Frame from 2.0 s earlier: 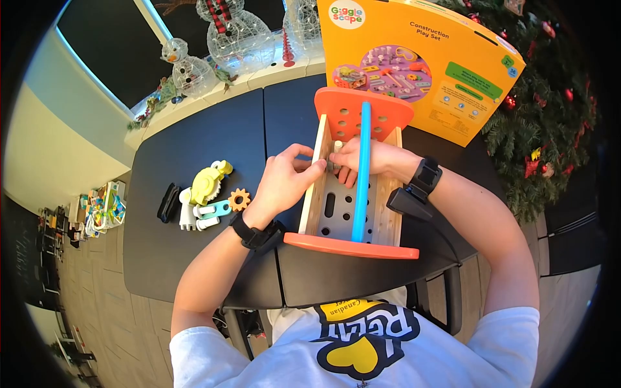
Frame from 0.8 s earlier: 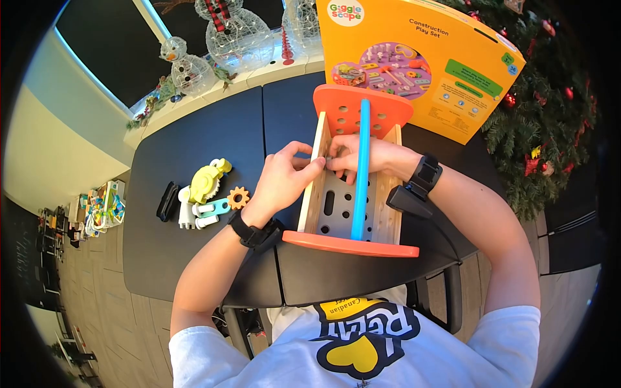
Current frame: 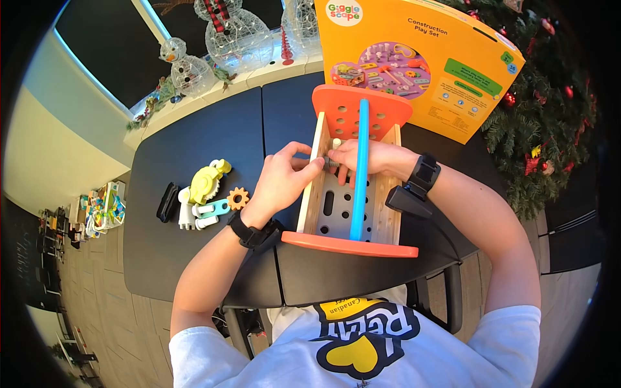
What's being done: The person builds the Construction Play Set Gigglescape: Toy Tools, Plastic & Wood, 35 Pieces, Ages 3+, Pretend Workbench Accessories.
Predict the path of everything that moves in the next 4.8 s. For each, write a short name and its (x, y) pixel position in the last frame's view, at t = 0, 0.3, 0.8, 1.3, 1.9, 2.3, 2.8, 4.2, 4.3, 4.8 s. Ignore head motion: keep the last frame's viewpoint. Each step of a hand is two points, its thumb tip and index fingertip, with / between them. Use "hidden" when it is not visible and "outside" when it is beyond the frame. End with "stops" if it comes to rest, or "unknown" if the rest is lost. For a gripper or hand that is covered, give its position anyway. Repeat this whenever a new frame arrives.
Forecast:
wooden toy toolbox with orange ends and blue handle: (355, 182) (355, 182) (355, 182) (349, 180) (339, 182) (319, 181) (321, 144) (327, 145) stops
left hand: (320, 161)/(310, 155) (321, 161)/(309, 155) (320, 160)/(309, 154) (311, 159)/(301, 153) (270, 229)/(267, 210) (230, 164)/(248, 187) (209, 144)/(244, 131) (203, 225)/(198, 212) (203, 229)/(200, 217) (201, 232)/(200, 225)
right hand: (325, 158)/(336, 169) (324, 157)/(333, 169) (321, 161)/(332, 168) (355, 157)/(355, 149) (417, 119)/(411, 110) (408, 132)/(400, 149) (420, 95)/(388, 97) (304, 243)/(292, 223) (273, 254)/(266, 230) (243, 209)/(243, 193)

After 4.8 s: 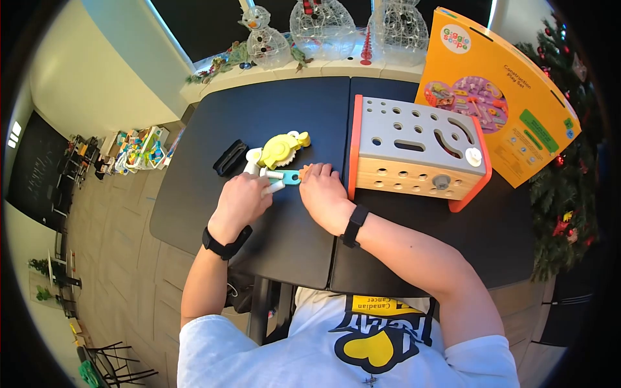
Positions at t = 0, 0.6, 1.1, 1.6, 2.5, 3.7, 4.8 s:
orange toy gear: (305, 173) (292, 177) (319, 197) (394, 206) (409, 189) (416, 178) (408, 177)
white toy bolt: (274, 187) (277, 178) (317, 199) (399, 193) (407, 192) (411, 181) (407, 184)
left hand: (265, 195)/(264, 189) (273, 187)/(267, 172) (323, 204)/(311, 177) (391, 220)/(390, 195) (398, 203)/(418, 150) (403, 189)/(418, 151) (265, 166)/(252, 141)
right hand: (312, 186)/(316, 170) (297, 191)/(295, 157) (330, 212)/(320, 182) (393, 225)/(402, 203) (405, 203)/(412, 185) (409, 192)/(417, 178) (459, 160)/(461, 131)

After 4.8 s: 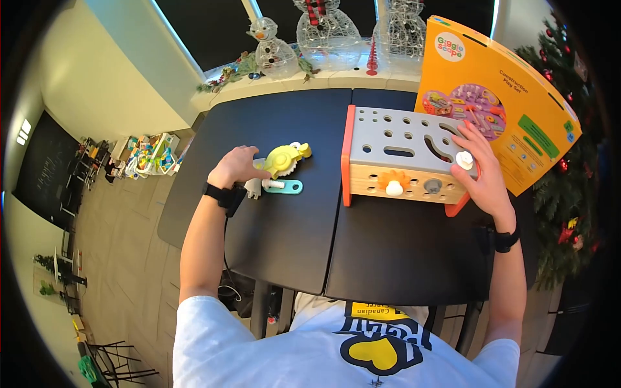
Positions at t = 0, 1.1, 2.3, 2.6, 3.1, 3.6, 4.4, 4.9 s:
wooden toy toolbox with orange ends and blue handle: (406, 157) (406, 157) (406, 157) (406, 157) (412, 165) (416, 170) (409, 175) (414, 174)
orange toy gear: (394, 181) (394, 181) (394, 181) (394, 181) (400, 191) (418, 201) stops
white toy bolt: (394, 189) (394, 189) (394, 189) (394, 189) (400, 198) (420, 208) stops
yellow toy circular saw: (278, 162) (319, 78) (357, 99) (351, 103) (362, 107) (410, 119) (428, 115) (415, 120)
white toy bolt: (274, 184) (274, 184) (274, 184) (274, 184) (274, 184) (270, 186) (340, 154) (357, 154)
left hand: (267, 175)/(256, 152) (324, 92)/(316, 63) (359, 109)/(352, 82) (356, 110)/(351, 87) (330, 120)/(333, 92) (265, 195)/(267, 179) (339, 165)/(339, 153) (354, 184)/(360, 144)
right hand: (452, 169)/(456, 139) (444, 173)/(446, 141) (443, 173)/(447, 141) (445, 173)/(448, 142) (453, 175)/(453, 144) (473, 177)/(468, 147) (476, 176)/(471, 149) (470, 191)/(476, 152)

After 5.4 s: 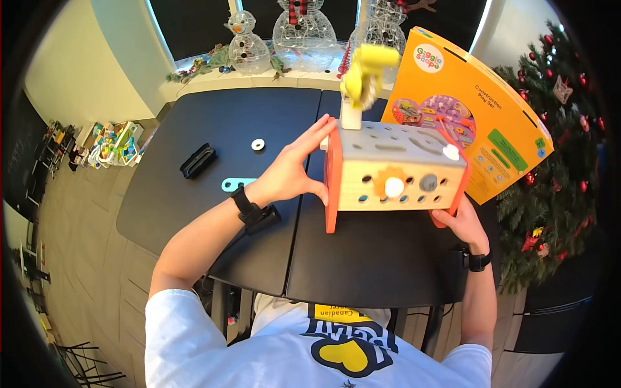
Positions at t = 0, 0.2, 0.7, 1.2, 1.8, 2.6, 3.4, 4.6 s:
orange toy gear: (390, 182) (384, 150) (371, 141) stops
white toy bolt: (394, 187) (388, 148) (372, 134) stops
yellow toy circular saw: (362, 81) (349, 71) (340, 108) stops
white toy bolt: (324, 144) (321, 145) (324, 175) (323, 175) (323, 175) hidden (321, 176) (320, 174)
white toy nut: (258, 145) (258, 145) (258, 145) (261, 143) (273, 154) (356, 183) (341, 177) (339, 175)
left hand: (331, 205)/(333, 118) (333, 178)/(325, 115) (325, 159)/(326, 144) (266, 147)/(270, 132) (273, 157)/(280, 144) (353, 195)/(364, 176) (309, 174)/(310, 170) (314, 176)/(313, 171)
right hand: (433, 213)/(436, 189) (443, 210)/(441, 176) (439, 205)/(434, 182) (460, 191)/(476, 165) (375, 209)/(374, 192) (366, 181)/(362, 169) (346, 181)/(345, 173) (346, 180)/(343, 173)

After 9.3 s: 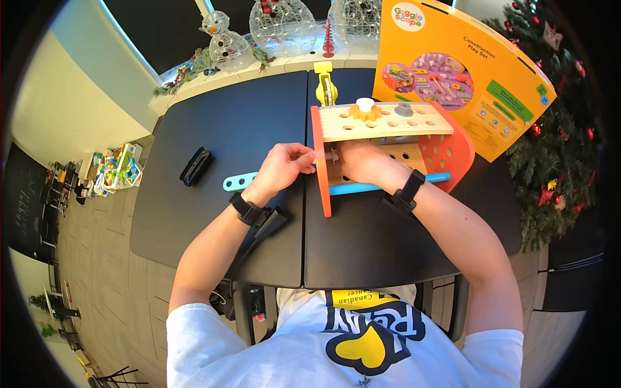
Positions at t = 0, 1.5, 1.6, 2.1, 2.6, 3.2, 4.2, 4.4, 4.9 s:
right hand: (346, 163)/(340, 155) (341, 162)/(335, 152) (345, 167)/(341, 157) (341, 161)/(334, 149) (339, 159)/(333, 148) (339, 161)/(335, 151) (338, 161)/(331, 150) (335, 161)/(332, 150) (330, 159)/(329, 149)

